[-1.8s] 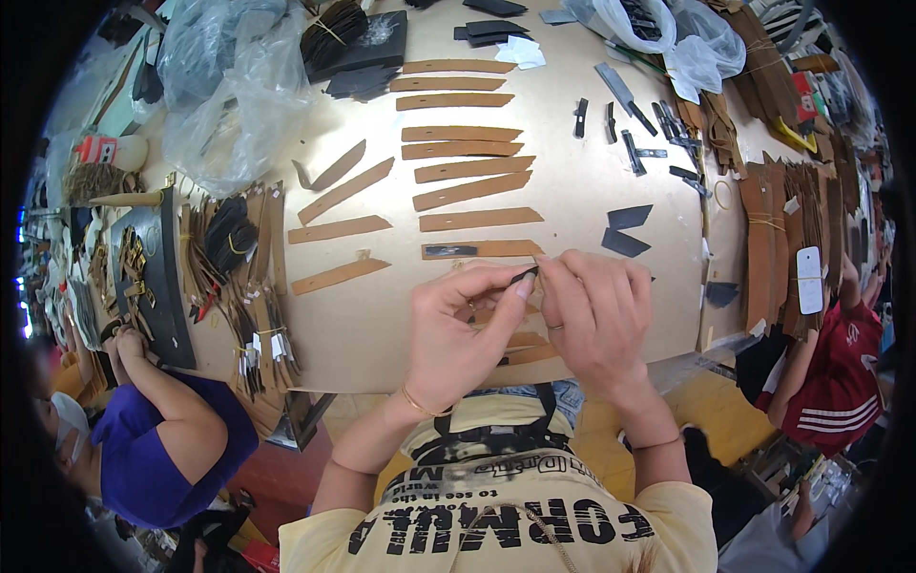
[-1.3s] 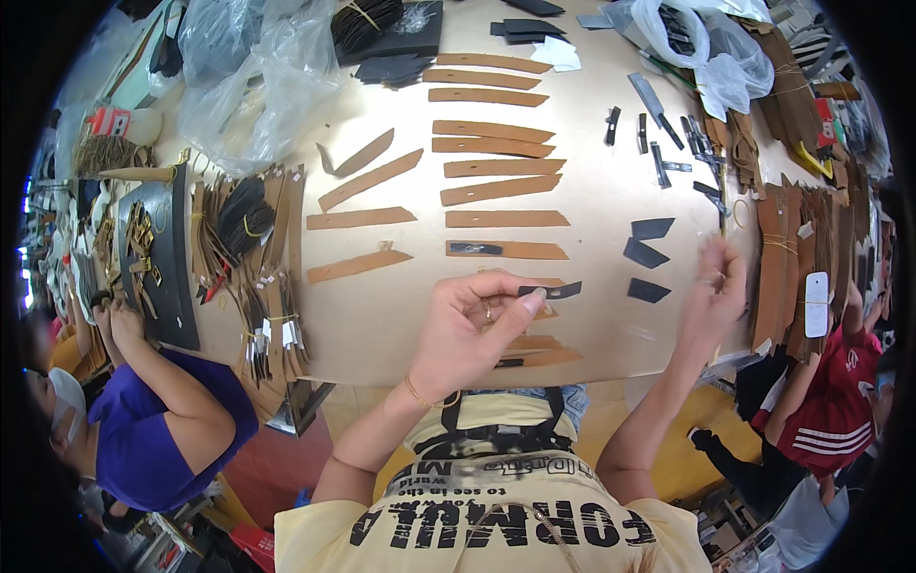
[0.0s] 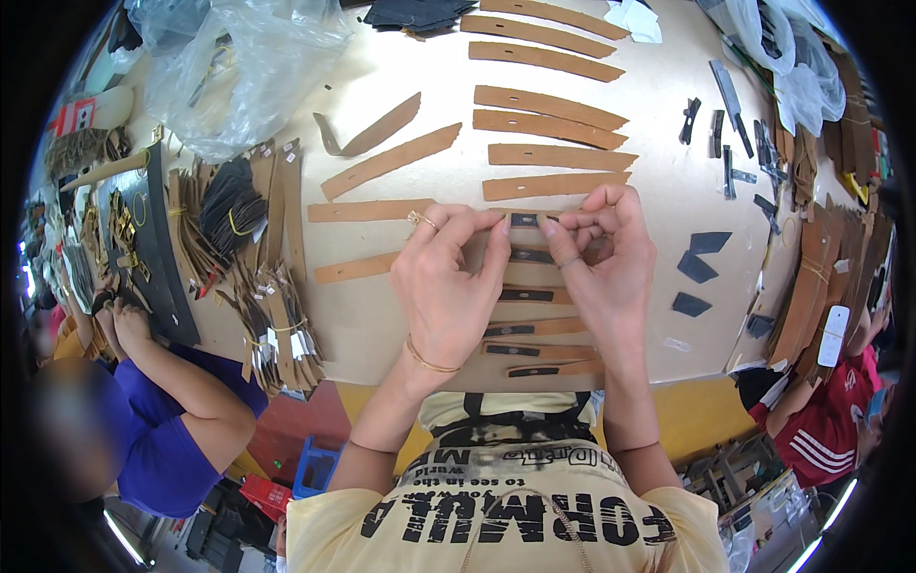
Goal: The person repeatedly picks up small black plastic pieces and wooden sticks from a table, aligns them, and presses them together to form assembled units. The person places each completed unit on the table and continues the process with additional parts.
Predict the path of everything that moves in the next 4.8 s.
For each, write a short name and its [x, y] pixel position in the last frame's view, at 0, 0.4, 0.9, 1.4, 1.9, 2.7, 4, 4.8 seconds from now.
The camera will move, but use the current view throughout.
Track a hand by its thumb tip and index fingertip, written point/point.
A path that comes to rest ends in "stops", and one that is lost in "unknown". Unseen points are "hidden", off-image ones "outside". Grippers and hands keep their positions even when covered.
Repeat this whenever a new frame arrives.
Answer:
small black plastic strip: [525, 221] [523, 219] [510, 219] [518, 220] [538, 246] [531, 226] [523, 217] [521, 217]
small black plastic strip: [690, 120] [690, 120] [690, 120] [690, 120] [690, 120] [690, 120] [690, 120] [677, 148]
left hand: [501, 226]/[493, 220] [500, 226]/[492, 216] [488, 259]/[509, 236] [482, 257]/[509, 225] [506, 264]/[510, 234] [511, 230]/[509, 218] [472, 253]/[501, 213] [550, 274]/[562, 232]
right hand: [548, 226]/[581, 209] [546, 226]/[579, 212] [529, 254]/[529, 225] [550, 233]/[574, 208] [574, 268]/[593, 283] [548, 225]/[572, 194] [576, 253]/[550, 215] [691, 170]/[724, 125]

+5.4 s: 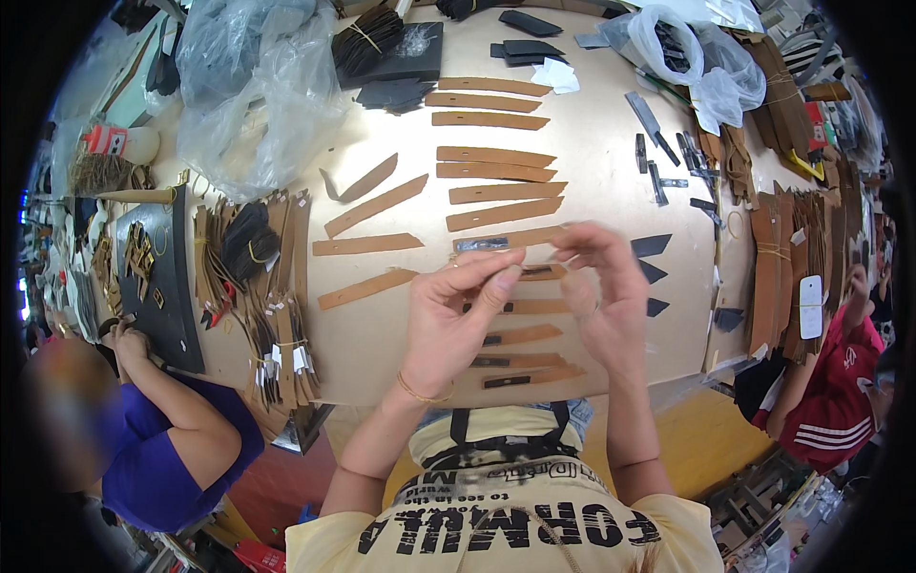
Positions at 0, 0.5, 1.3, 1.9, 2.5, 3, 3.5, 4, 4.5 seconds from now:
small black plastic strip: [538, 266] [521, 290] [518, 292] [474, 238] [471, 252] [477, 259] [475, 219] stops
left hand: [514, 277]/[523, 250] [518, 304]/[496, 229] [497, 296]/[485, 284] [451, 243]/[448, 237] [447, 262]/[442, 264] [451, 264]/[448, 258] [458, 230]/[454, 225] stops
right hand: [557, 266]/[574, 232] [535, 288]/[535, 264] [563, 308]/[572, 265] [522, 232]/[522, 217] [507, 260]/[502, 249] [504, 264]/[512, 244] [502, 222]/[512, 224] stops

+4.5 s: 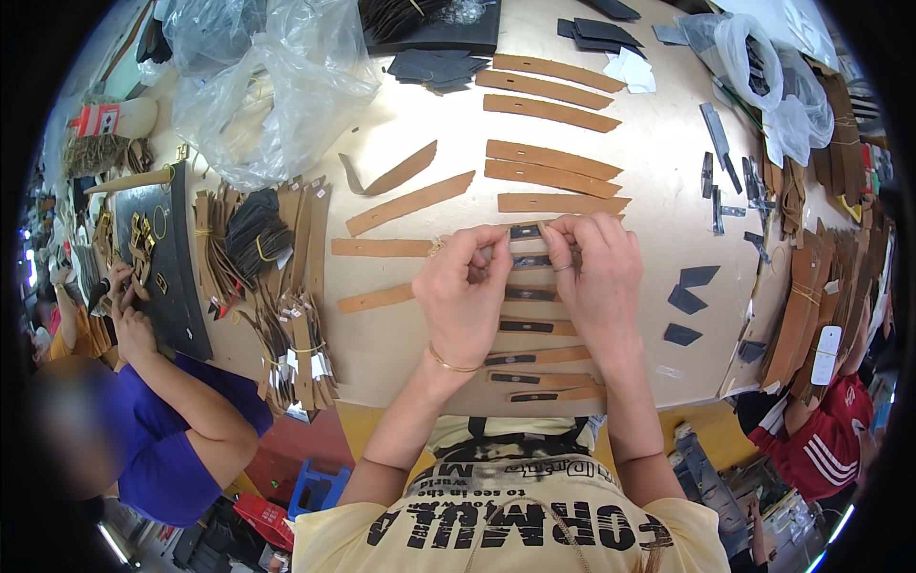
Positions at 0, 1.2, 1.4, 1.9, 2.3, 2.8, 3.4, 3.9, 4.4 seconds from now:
small black plastic strip: [707, 173] [678, 168] [619, 213] [588, 285] [589, 299] [577, 266] [536, 205] stops
left hand: [502, 239]/[495, 233] [486, 267]/[500, 236] [541, 268]/[550, 247] [559, 272]/[566, 267] [563, 284]/[567, 278] [551, 254]/[548, 238] [517, 208]/[513, 196] stops
right hand: [547, 234]/[558, 231] [679, 190]/[688, 185] [644, 234]/[649, 222] [584, 292]/[607, 252] [765, 280]/[769, 276] [613, 276]/[611, 257] [560, 208]/[560, 182] [558, 205]/[583, 178] [557, 219]/[558, 201]

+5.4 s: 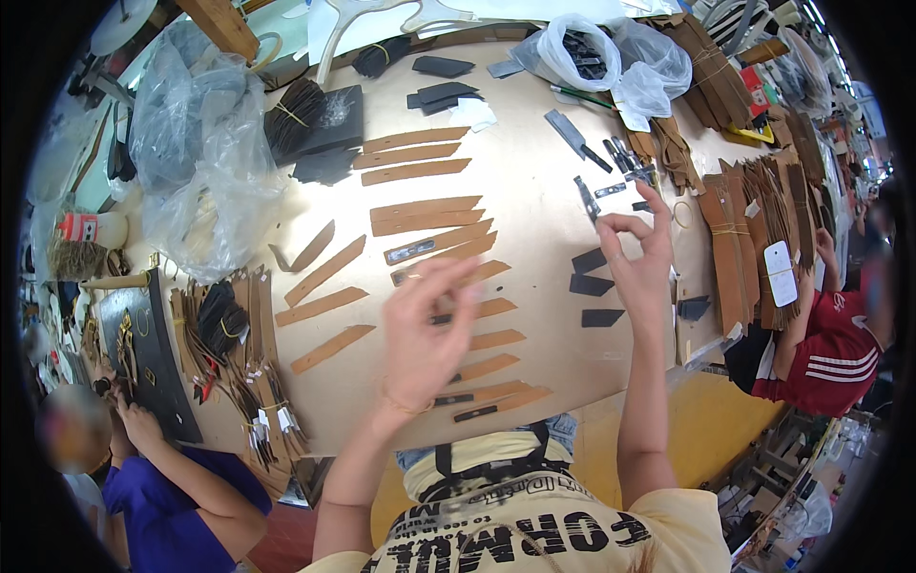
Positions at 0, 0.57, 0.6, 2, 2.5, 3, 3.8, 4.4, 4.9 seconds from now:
small black plastic strip: [588, 201] [481, 288] [471, 281] [481, 290] [501, 280] [506, 282] [506, 291] [444, 292] [484, 304]
left hand: [471, 284]/[476, 259] [466, 282]/[470, 266] [455, 285]/[460, 268] [466, 322]/[466, 298] [478, 333]/[486, 304] [479, 327]/[488, 301] [477, 327]/[479, 306] [421, 316]/[428, 295] [429, 333]/[448, 312]
right hand: [604, 229]/[631, 186] [507, 304]/[512, 269] [498, 303]/[507, 259] [490, 262]/[501, 277] [504, 336]/[504, 320] [506, 333]/[505, 318] [510, 326]/[512, 321] [688, 370]/[690, 381] [513, 312]/[500, 283]

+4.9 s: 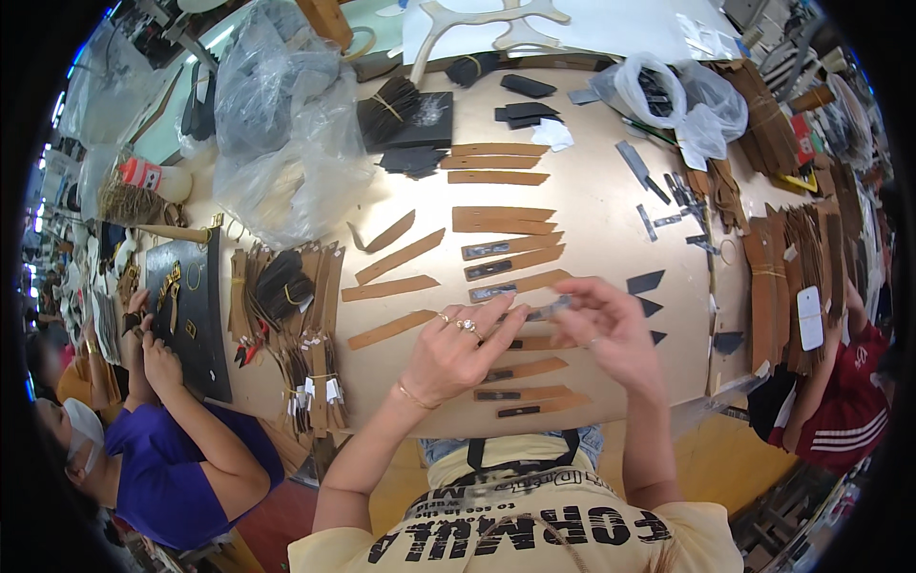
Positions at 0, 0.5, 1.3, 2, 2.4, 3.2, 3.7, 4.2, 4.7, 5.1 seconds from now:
small black plastic strip: [548, 307] [490, 266] [483, 228] [476, 219] [475, 216] [476, 218] [477, 223] stops
small black plastic strip: [647, 222] [647, 222] [647, 222] [647, 222] [647, 222] [647, 222] [647, 222] [646, 222] [617, 277] [602, 289]
left hand: [491, 328]/[514, 309] [479, 287]/[485, 273] [474, 250]/[476, 247] [468, 233]/[461, 234] [471, 236]/[464, 238] [469, 241]/[462, 232] [448, 258]/[463, 235] [454, 258]/[465, 231] [581, 294]/[583, 270] [596, 286]/[594, 284]
right hand: [572, 318]/[563, 290] [501, 291]/[496, 248] [513, 246]/[508, 222] [499, 237]/[519, 208] [499, 235]/[518, 208] [496, 237]/[515, 215] [510, 256]/[501, 232] [649, 243]/[661, 209] [636, 294]/[656, 240] [676, 335]/[692, 295]

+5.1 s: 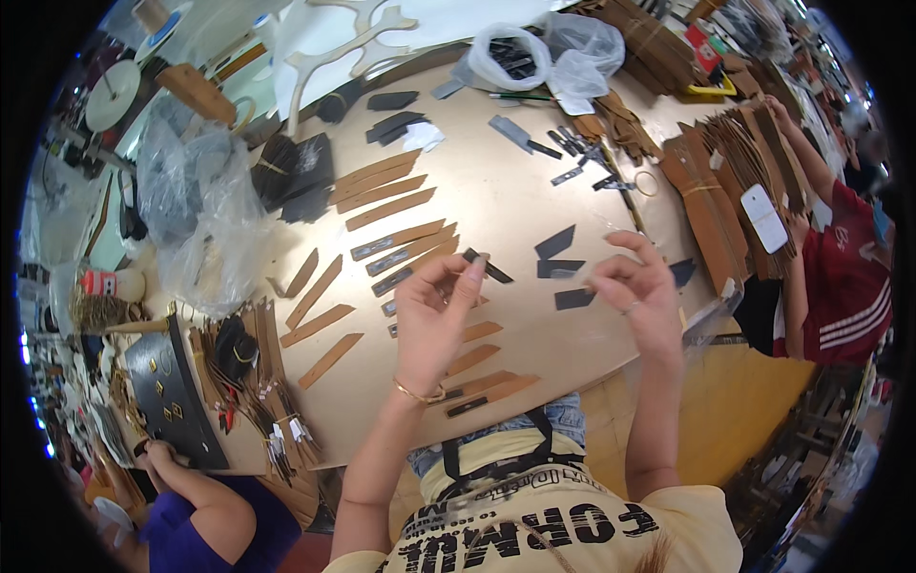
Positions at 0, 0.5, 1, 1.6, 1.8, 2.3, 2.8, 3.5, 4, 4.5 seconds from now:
small black plastic strip: [488, 266] [524, 173] [546, 199] stops
small black plastic strip: [567, 176] [567, 176] [568, 173] [434, 300] [403, 293] [353, 275] [367, 236] [371, 223] stops
left hand: [486, 265]/[489, 264] [554, 206]/[536, 201] [547, 184]/[544, 186] [424, 313]/[426, 293] [396, 311]/[392, 288] [363, 291]/[366, 268] [357, 247]/[361, 240] [373, 237]/[370, 233] [375, 236]/[371, 231] [366, 269]/[370, 238]
right hand: [601, 286]/[608, 240] [688, 350]/[692, 349] [719, 339]/[723, 335] [447, 286]/[440, 257] [415, 281]/[406, 255] [382, 279]/[368, 247] [395, 261]/[389, 223] [398, 227]/[395, 193] [403, 227]/[402, 194] [400, 241]/[385, 223]

